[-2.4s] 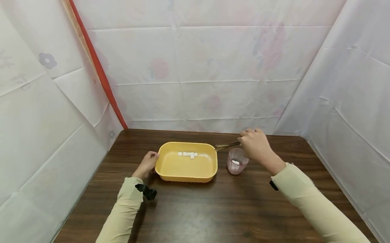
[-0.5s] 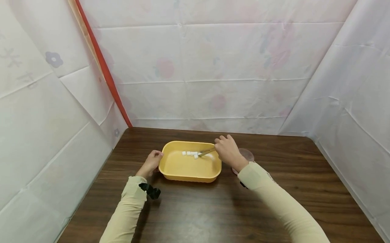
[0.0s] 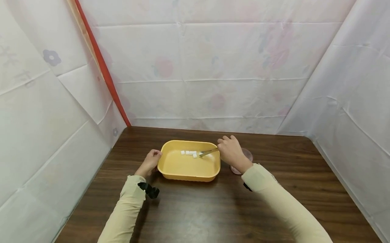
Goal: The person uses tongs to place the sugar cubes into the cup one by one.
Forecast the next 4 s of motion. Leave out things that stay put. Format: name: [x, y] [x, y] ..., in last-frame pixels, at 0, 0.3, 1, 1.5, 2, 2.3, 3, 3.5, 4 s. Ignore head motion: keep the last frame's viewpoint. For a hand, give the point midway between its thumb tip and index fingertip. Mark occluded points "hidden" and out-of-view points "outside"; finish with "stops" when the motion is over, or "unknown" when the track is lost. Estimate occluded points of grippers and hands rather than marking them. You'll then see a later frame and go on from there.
metal tongs: [209, 152] [212, 151] [226, 148] [241, 148] [253, 152] [253, 156] [248, 158] [248, 158] [251, 152]
white sugar cube: [200, 153] [203, 153] [213, 148] [227, 147] [238, 151] [239, 155] [235, 158] stops
right hand: [216, 152] [221, 152] [235, 149] [253, 147] [266, 152] [265, 157] [258, 159] [259, 159] [263, 152]

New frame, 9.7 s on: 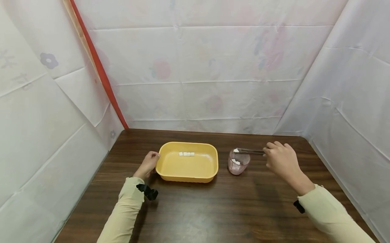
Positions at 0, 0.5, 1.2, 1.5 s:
metal tongs: [250, 152] [251, 157] [247, 159] [246, 159]
white sugar cube: [236, 151] [238, 157] [237, 159] [237, 160]

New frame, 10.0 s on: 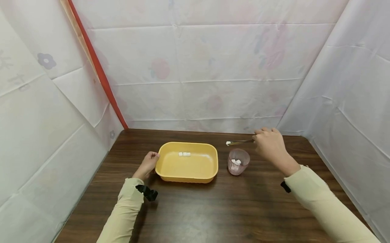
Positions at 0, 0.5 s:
metal tongs: [241, 142] [255, 149]
white sugar cube: [228, 143] [241, 150]
right hand: [252, 143] [270, 151]

